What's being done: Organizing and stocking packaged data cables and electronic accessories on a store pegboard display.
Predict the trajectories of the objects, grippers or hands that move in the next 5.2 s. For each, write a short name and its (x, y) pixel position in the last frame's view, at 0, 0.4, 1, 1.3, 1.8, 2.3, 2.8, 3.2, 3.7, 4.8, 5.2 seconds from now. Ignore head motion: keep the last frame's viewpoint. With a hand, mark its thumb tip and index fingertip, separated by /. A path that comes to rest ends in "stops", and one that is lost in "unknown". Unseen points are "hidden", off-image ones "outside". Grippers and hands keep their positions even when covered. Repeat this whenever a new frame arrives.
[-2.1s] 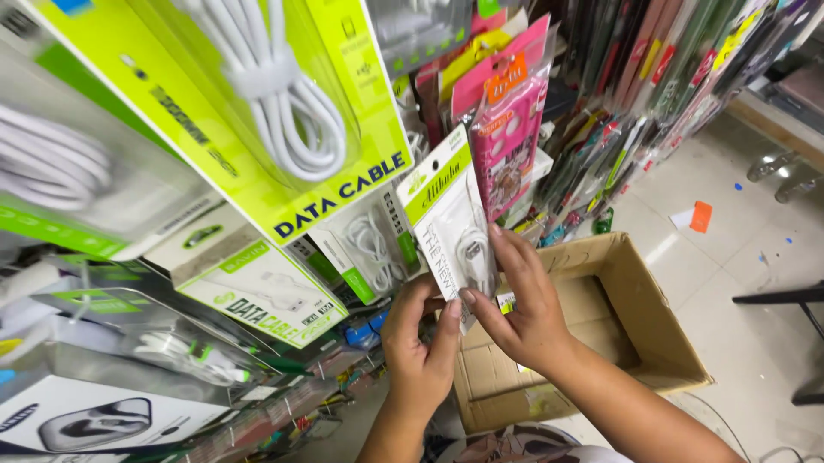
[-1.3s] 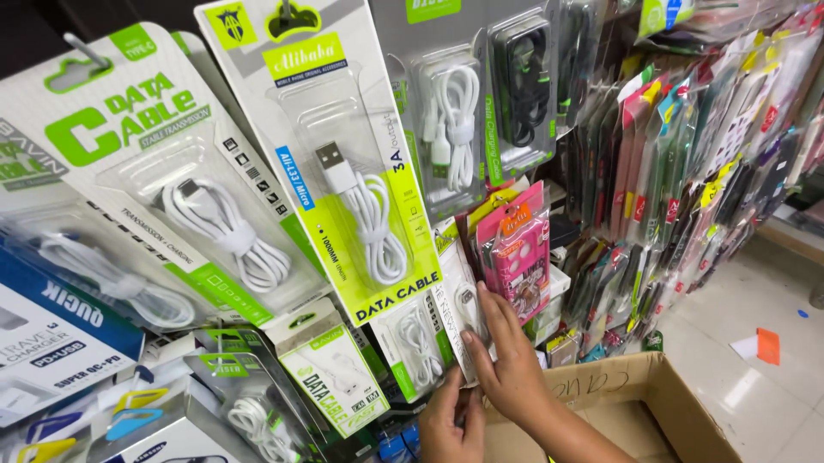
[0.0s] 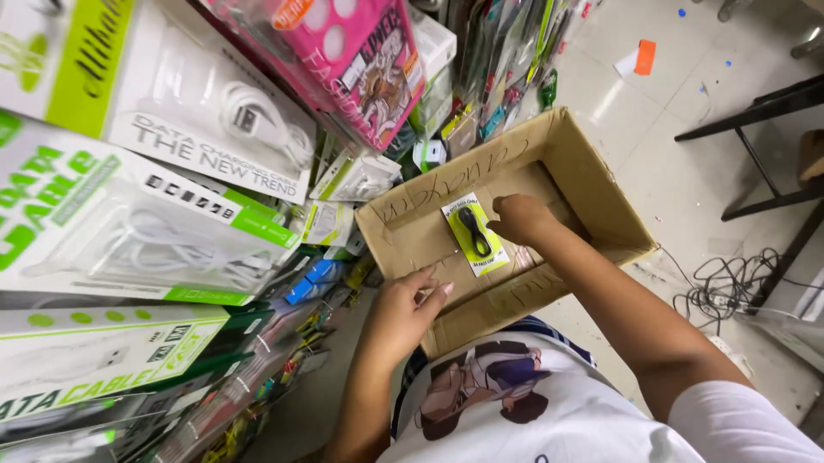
lime and white 3A fast data cable pack with black cable: (475, 234) (473, 225) (447, 231) (407, 217) (231, 152) (211, 146) (72, 170) stops
open cardboard box with handwriting: (505, 231) (505, 231) (505, 231) (505, 231) (505, 231) (505, 231) (487, 237) (490, 242) (487, 235) (516, 232) (514, 234)
left hand: (448, 290)/(433, 268) (456, 283)/(438, 264) (420, 250)/(371, 227) (391, 294)/(355, 248) (364, 305)/(346, 277) (361, 307)/(345, 284) (398, 292)/(354, 274) (408, 307)/(394, 282) (404, 308)/(387, 278) (424, 297)/(401, 262) (408, 283)/(374, 265)
right hand: (491, 228)/(499, 213) (466, 245)/(484, 212) (483, 241)/(473, 219) (440, 254)/(439, 218) (305, 237)/(306, 168) (271, 216)/(265, 143) (492, 196)/(486, 180) (654, 261)/(638, 259) (567, 239)/(539, 232) (608, 226)/(587, 216) (690, 221)/(657, 213)

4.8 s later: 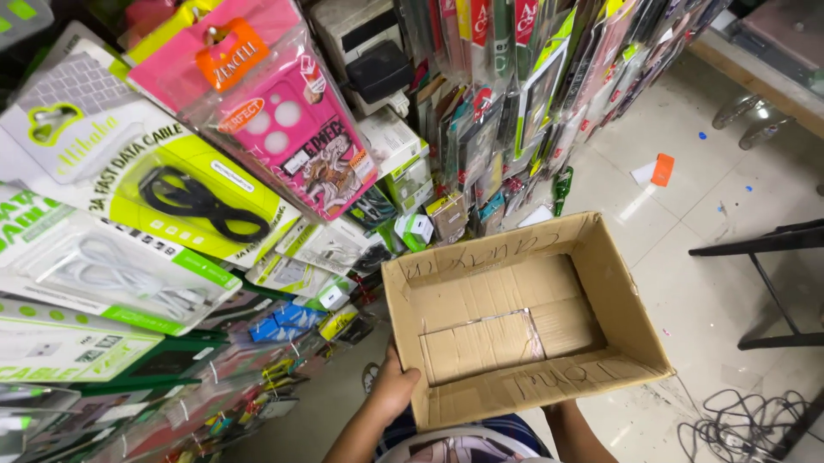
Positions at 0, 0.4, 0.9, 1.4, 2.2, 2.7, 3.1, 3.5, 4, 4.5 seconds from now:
open cardboard box with handwriting: (518, 322) (513, 326) (485, 333) (466, 325) (472, 335) (488, 352) (495, 361) (468, 400) stops
left hand: (416, 370)/(400, 330) (402, 352)/(373, 327) (389, 368)/(390, 331) (392, 366)/(393, 330) (402, 365)/(403, 335) (356, 288)/(337, 260) (319, 247)/(317, 233) (337, 247)/(323, 233) (334, 256)/(321, 240) (428, 363)/(413, 327)
right hand: (611, 332)/(592, 318) (697, 344)/(664, 329) (610, 307)/(616, 298) (602, 305)/(617, 301) (617, 299)/(625, 295) (569, 311)/(577, 298) (556, 321)/(560, 306) (551, 324)/(554, 313) (559, 326)/(558, 316) (490, 280)/(475, 233)

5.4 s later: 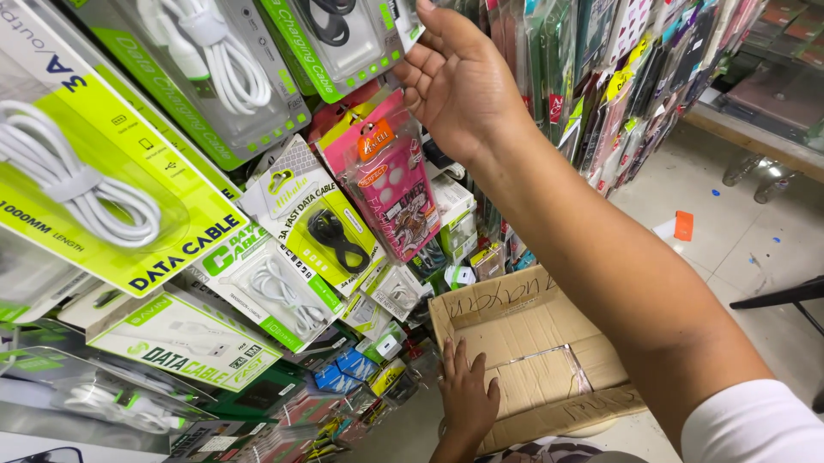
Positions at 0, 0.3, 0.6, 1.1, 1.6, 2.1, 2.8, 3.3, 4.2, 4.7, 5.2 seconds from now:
small white and green pack with black cable: (409, 19) (431, 17) (433, 22) (480, 21) (579, 132) (518, 362) (527, 404) stops
grey and green Bisen pack with black cable: (337, 32) (337, 32) (337, 32) (337, 32) (337, 32) (337, 32) (337, 32) (337, 32) (352, 30) (375, 65) (400, 154)
lime data cable pack with white cable: hidden hidden hidden (414, 8) (414, 8) (414, 8) (414, 8) (414, 8) (457, 6) (519, 48) hidden
left hand: (494, 381)/(481, 359) (494, 383)/(481, 360) (494, 384)/(481, 360) (494, 385)/(481, 363) (498, 365)/(486, 342) (494, 352)/(462, 326) (467, 251)/(456, 220) (351, 128)/(353, 96) (385, 105)/(381, 84) (399, 113)/(386, 91) (416, 197)/(398, 169)
right hand: (432, 7)/(407, 26) (476, 2)/(437, 22) outside outside (551, 229)/(537, 182) (534, 401)/(519, 382) (519, 355)/(524, 352) (440, 48)/(420, 30) (461, 18)/outside (539, 9)/outside unknown

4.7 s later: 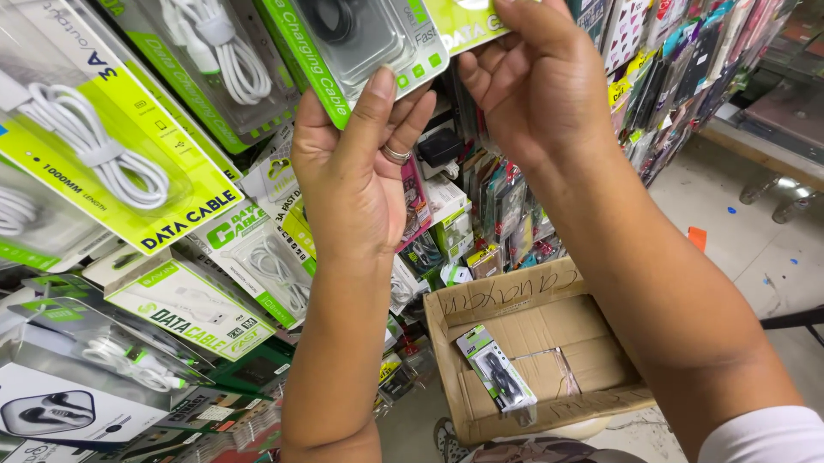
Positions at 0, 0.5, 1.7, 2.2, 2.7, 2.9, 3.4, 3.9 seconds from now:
grey and green Bisen pack with black cable: (350, 32) (360, 102) (463, 297) (448, 304) (506, 328) (528, 353) (517, 353) (518, 354)
lime data cable pack with white cable: (466, 18) hidden (508, 368) (488, 356) (472, 336) stops
left hand: (377, 83)/(367, 63) (387, 156)/(373, 131) (479, 364)/(475, 351) (466, 364)/(462, 353) (514, 377)/(506, 364) (513, 375)/(482, 349) (531, 388)/(514, 373) (484, 275)/(491, 251)

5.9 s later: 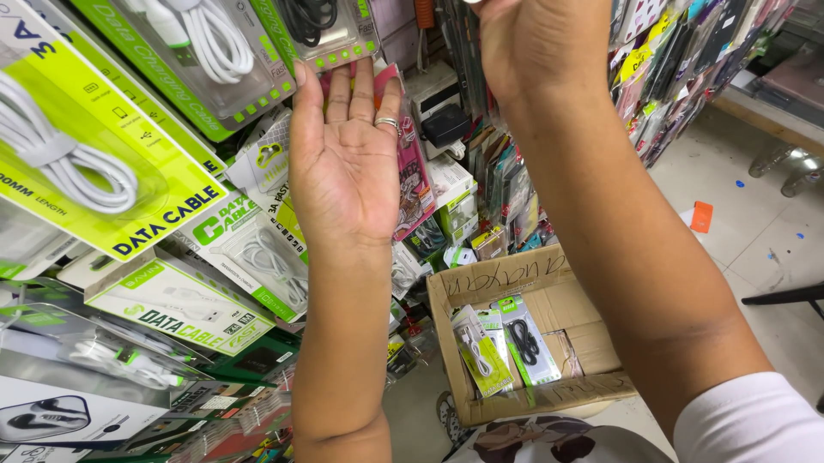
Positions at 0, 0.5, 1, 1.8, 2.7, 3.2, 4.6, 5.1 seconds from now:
white and green Data Cable packs with white cables: hidden hidden hidden hidden (522, 311) (529, 336) (502, 362) (502, 362)
grey and green Bisen packs with black cables: (322, 23) (322, 23) (322, 23) (322, 23) (322, 23) (322, 23) (322, 23) outside
left hand: (294, 82)/(316, 49) (292, 81)/(328, 54) (444, 7)/(424, 0) (396, 101)/(379, 87) (518, 361)/(509, 356) (515, 399)/(509, 379) (520, 378)/(512, 348) unknown

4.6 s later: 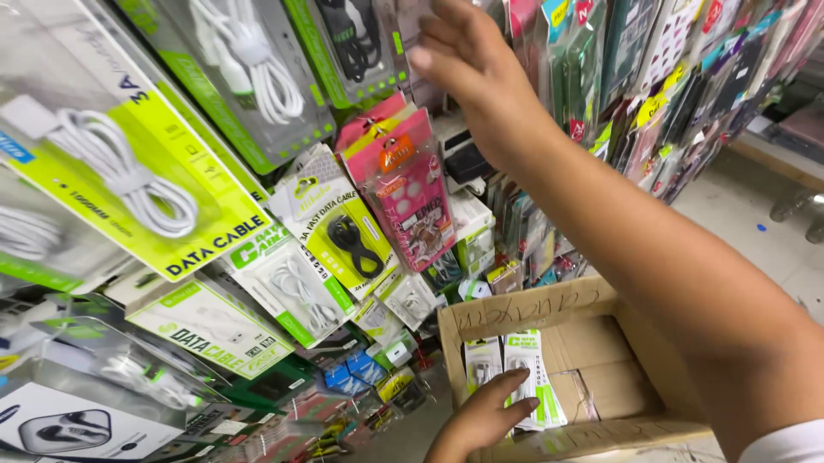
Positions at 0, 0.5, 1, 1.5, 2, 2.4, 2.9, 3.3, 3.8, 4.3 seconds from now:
grey and green Bisen packs with black cables: (358, 39) outside outside outside outside outside outside outside outside outside
right hand: (425, 61)/outside outside (353, 10)/outside outside outside outside outside outside outside outside

